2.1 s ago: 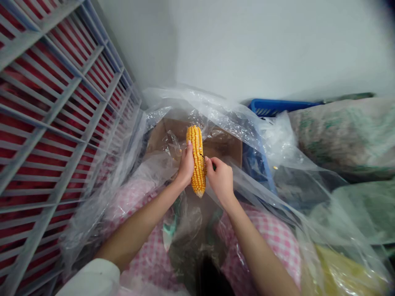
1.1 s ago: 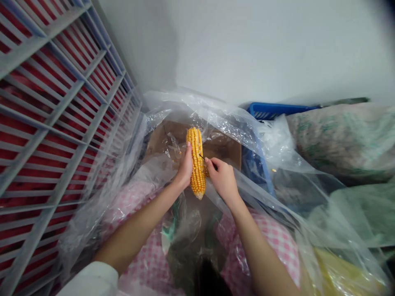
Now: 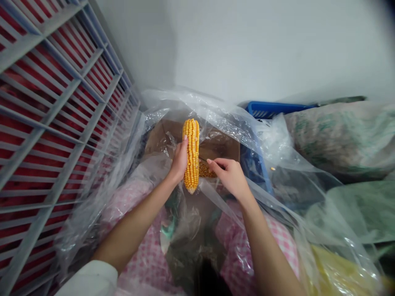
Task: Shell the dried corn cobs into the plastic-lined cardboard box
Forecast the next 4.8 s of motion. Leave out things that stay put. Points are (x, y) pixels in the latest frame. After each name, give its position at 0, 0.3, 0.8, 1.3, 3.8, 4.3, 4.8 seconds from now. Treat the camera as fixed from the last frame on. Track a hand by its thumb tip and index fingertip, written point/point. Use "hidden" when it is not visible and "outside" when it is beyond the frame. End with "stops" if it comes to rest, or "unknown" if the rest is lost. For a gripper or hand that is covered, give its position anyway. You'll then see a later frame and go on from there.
dried yellow corn cob: (192, 157) (194, 158) (196, 160) (196, 164) (191, 155) (192, 158) (194, 157)
small green-handled screwdriver: (205, 160) (204, 162) (205, 168) (203, 169) (212, 165) (215, 163) (214, 163)
right hand: (208, 160)/(211, 174) (207, 162)/(209, 173) (207, 168)/(210, 179) (205, 169)/(207, 178) (207, 163)/(208, 167) (208, 160)/(209, 165) (208, 159)/(211, 167)

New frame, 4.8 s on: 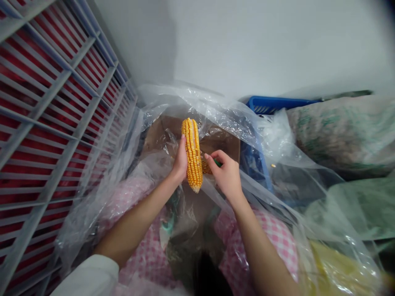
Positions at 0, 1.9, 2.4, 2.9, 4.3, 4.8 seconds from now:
dried yellow corn cob: (193, 154) (199, 163) (199, 161) (199, 158) (199, 155) (202, 150)
small green-handled screwdriver: (214, 160) (215, 160) (217, 157) (217, 158) (215, 155) (222, 151)
left hand: (184, 135)/(196, 141) (197, 142)/(206, 148) (194, 140)/(207, 145) (192, 139)/(204, 143) (189, 137)/(200, 140) (202, 154)/(201, 146)
right hand: (207, 155)/(210, 163) (208, 160)/(204, 161) (204, 158)/(206, 156) (202, 158)/(207, 158) (212, 155)/(205, 156) (219, 150)/(214, 151)

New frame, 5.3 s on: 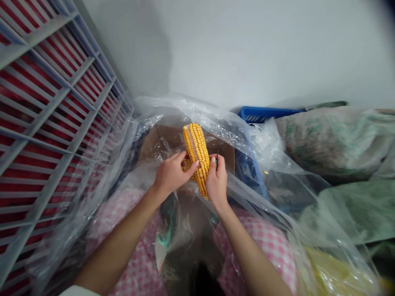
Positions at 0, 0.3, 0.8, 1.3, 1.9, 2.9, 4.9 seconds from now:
left hand: (195, 162)/(191, 160) (194, 163)/(190, 161) (195, 156)/(197, 152) (194, 159)/(196, 151) (195, 162)/(196, 153) (194, 160)/(197, 164) unknown

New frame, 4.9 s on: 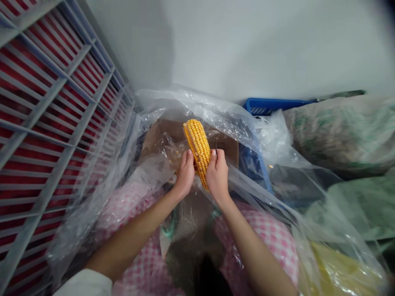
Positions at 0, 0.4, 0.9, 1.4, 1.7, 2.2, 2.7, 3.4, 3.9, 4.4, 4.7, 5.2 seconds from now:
dried yellow corn cob: (199, 152) (197, 152) (193, 152) (190, 152) (191, 153) (193, 153) (193, 154) (196, 154) (200, 156) stops
small green-handled screwdriver: (217, 155) (216, 154) (211, 155) (208, 156) (208, 156) (210, 155) (210, 155) hidden hidden hidden hidden hidden

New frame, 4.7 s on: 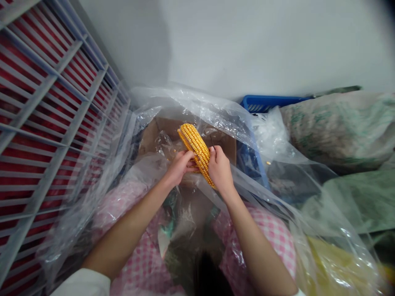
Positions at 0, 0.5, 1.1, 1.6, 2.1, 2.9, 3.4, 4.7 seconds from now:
dried yellow corn cob: (198, 154) (198, 155) (195, 156) (195, 155) (200, 152) (197, 152) (184, 154) (231, 137)
left hand: (196, 154)/(198, 155) (194, 153)/(196, 154) (193, 158)/(195, 156) (192, 159)/(194, 157) (190, 150)/(193, 154) (193, 142)/(198, 146) (171, 140)/(187, 143) (111, 118)/(132, 116)
right hand: (212, 148)/(207, 155) (211, 150)/(207, 156) (208, 151)/(204, 156) (208, 151)/(205, 156) (214, 148)/(208, 154) (211, 148)/(206, 153) (198, 156)/(193, 157) (248, 140)/(236, 142)

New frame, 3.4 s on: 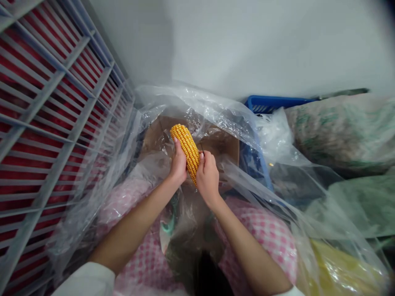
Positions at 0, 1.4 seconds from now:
dried yellow corn cob: (188, 153) (236, 137)
left hand: (175, 138)/(191, 142) (121, 114)/(141, 113)
right hand: (203, 155)/(197, 156) (254, 140)/(241, 142)

